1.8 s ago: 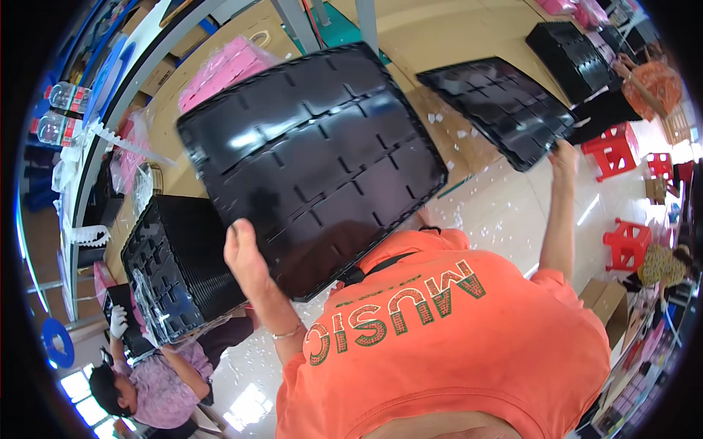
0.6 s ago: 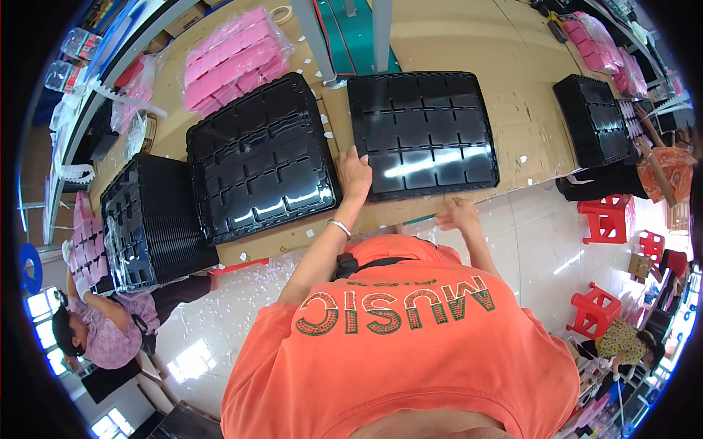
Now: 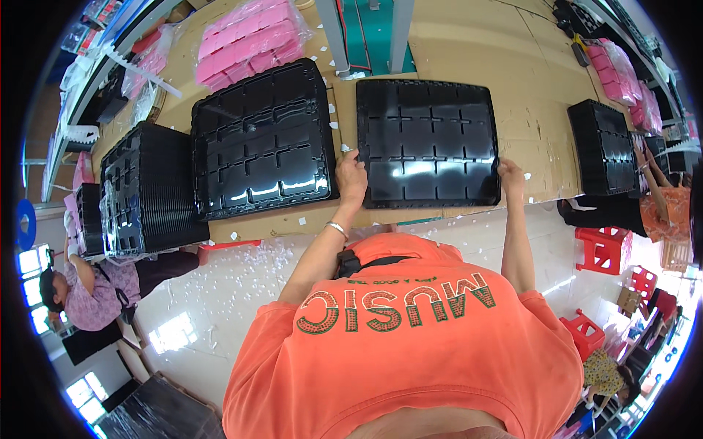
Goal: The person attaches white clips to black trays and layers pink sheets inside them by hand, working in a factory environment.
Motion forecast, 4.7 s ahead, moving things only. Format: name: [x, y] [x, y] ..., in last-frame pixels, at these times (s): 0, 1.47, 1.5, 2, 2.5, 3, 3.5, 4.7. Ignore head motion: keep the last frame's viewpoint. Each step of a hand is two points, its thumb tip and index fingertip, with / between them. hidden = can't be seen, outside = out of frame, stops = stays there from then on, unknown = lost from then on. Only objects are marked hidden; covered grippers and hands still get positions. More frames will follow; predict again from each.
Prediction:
black plastic tray: [427, 143] [367, 124] stops
strip of white clips: [145, 74] [166, 32] [168, 31] [135, 94] [135, 109] [127, 115] [133, 111] [126, 102]
small white clip: hidden hidden hidden hidden [177, 105] [236, 112] [205, 118] [205, 118]
left hand: [363, 163]/[358, 150] [189, 58]/[180, 54] [191, 60]/[183, 56] [179, 119]/[179, 105] [170, 124]/[166, 113] [160, 127]/[169, 120] [165, 123]/[172, 118] [160, 123]/[165, 120]
right hand: [501, 167]/[503, 158] [353, 139]/[350, 123] [352, 136]/[348, 120] [193, 95]/[197, 91] [175, 104]/[183, 105] [232, 108]/[235, 103] [163, 106]/[174, 105] [153, 105]/[164, 105]

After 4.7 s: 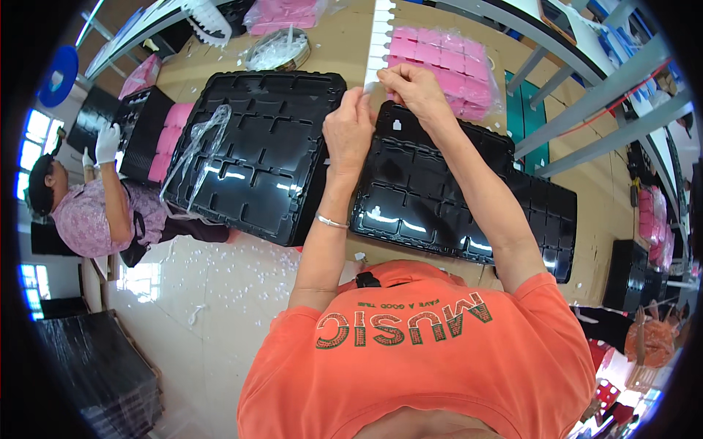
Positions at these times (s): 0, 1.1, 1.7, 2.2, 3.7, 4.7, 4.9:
strip of white clips: [379, 44] [372, 45] [356, 71] hidden hidden hidden hidden
small white clip: [373, 76] hidden [498, 151] stops
small white clip: hidden hidden [432, 113] [485, 231] [484, 231] hidden hidden
left hand: [367, 96]/[367, 95] [366, 89]/[373, 91] [364, 100]/[347, 84] [354, 188]/[352, 172] [364, 210]/[367, 203] [363, 210]/[362, 208] [345, 247]/[347, 241]
right hand: [379, 72]/[380, 80] [431, 93]/[430, 89] [440, 111]/[443, 120] [488, 226]/[492, 224] [489, 236]/[490, 229] [485, 299]/[481, 289] [505, 269]/[503, 262]

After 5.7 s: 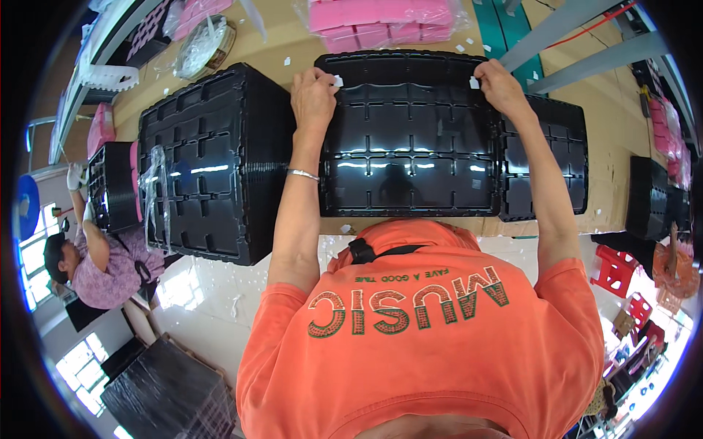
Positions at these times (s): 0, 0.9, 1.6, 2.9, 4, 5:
pink slotted sheet: [379, 13] [379, 13] [379, 13] outside [383, 3] [399, 135]
left hand: [332, 87]/[333, 80] [333, 78]/[333, 76] [329, 87]/[329, 85] [330, 42]/[325, 22] [323, 33]/[324, 26] [338, 192]/[345, 182]
right hand: [485, 79]/[478, 76] [474, 74]/[478, 75] [483, 242]/[478, 235] [439, 29]/[436, 19] [453, 28]/[453, 21] [481, 183]/[477, 174]

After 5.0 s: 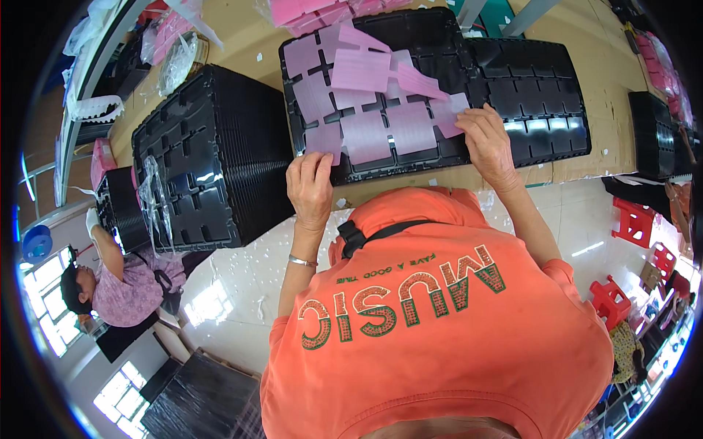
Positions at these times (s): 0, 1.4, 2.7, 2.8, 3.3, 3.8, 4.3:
pink slotted sheet: [371, 97] [379, 94] [394, 87] [393, 88] [382, 93] stops
left hand: [325, 165]/[329, 154] [428, 95]/[432, 82] [350, 72]/[338, 56] [336, 71]/[323, 57] [322, 80]/[305, 70] [322, 73]/[308, 62] [344, 179]/[332, 164]

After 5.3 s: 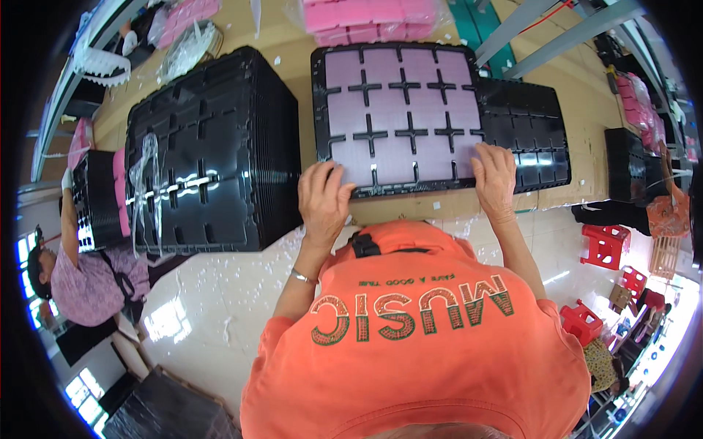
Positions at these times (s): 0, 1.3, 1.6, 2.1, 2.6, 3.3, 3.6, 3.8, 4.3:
black plastic tray: [401, 119] [583, 162] [533, 156] [513, 139] [516, 136] [527, 133] stops
strip of white clips: [256, 15] [256, 15] [256, 15] [256, 15] [256, 15] outside outside outside [322, 10]
left hand: [358, 183]/[345, 169] [534, 112]/[540, 110] [489, 146]/[489, 145] [470, 146]/[468, 141] [506, 147]/[510, 140] [307, 14]/[300, 11] [331, 50]/[338, 51] [330, 83]/[337, 86] [345, 93]/[349, 94]
right hand: [472, 161]/[477, 146] [626, 169]/[611, 164] [575, 173]/[573, 161] [552, 141]/[552, 132] [552, 146]/[549, 140] outside unknown

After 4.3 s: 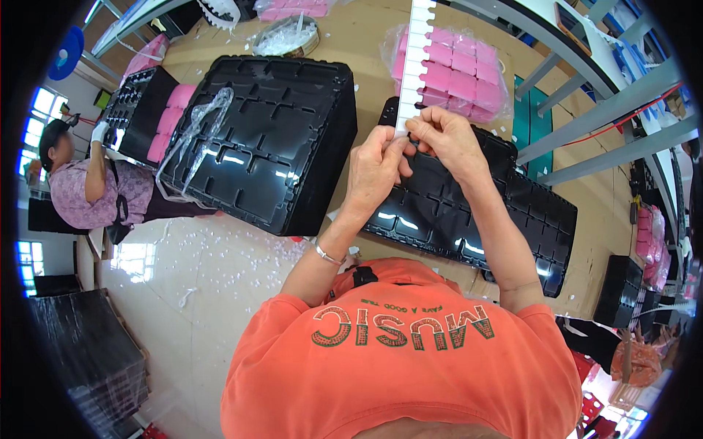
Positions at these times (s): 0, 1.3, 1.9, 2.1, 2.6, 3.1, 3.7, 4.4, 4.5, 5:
strip of white clips: [415, 66] [391, 66] [366, 86] [374, 70] [394, 58] [359, 46] [373, 56] [343, 92] [344, 109] [344, 109]
small white clip: hidden [382, 109] [374, 203] stops
small white clip: hidden hidden hidden hidden [384, 96] [508, 164] [505, 163] stops
small white clip: hidden hidden hidden hidden hidden hidden hidden [471, 192] [489, 223] [481, 238]
left hand: [404, 142]/[406, 145] [378, 130]/[383, 132] [363, 101]/[365, 100] [364, 107]/[368, 108] [368, 106]/[367, 100] [348, 104]/[352, 101] [366, 112]/[369, 112] [379, 128]/[367, 103] [371, 160]/[371, 142] [356, 206]/[356, 186]
right hand: [408, 122]/[411, 128] [386, 109]/[389, 116] [375, 203]/[378, 197] [379, 195]/[380, 178] [392, 97]/[394, 105] [511, 162]/[515, 161] [432, 104]/[428, 101] [478, 186]/[482, 187] [494, 219]/[499, 218] [485, 233]/[491, 222]

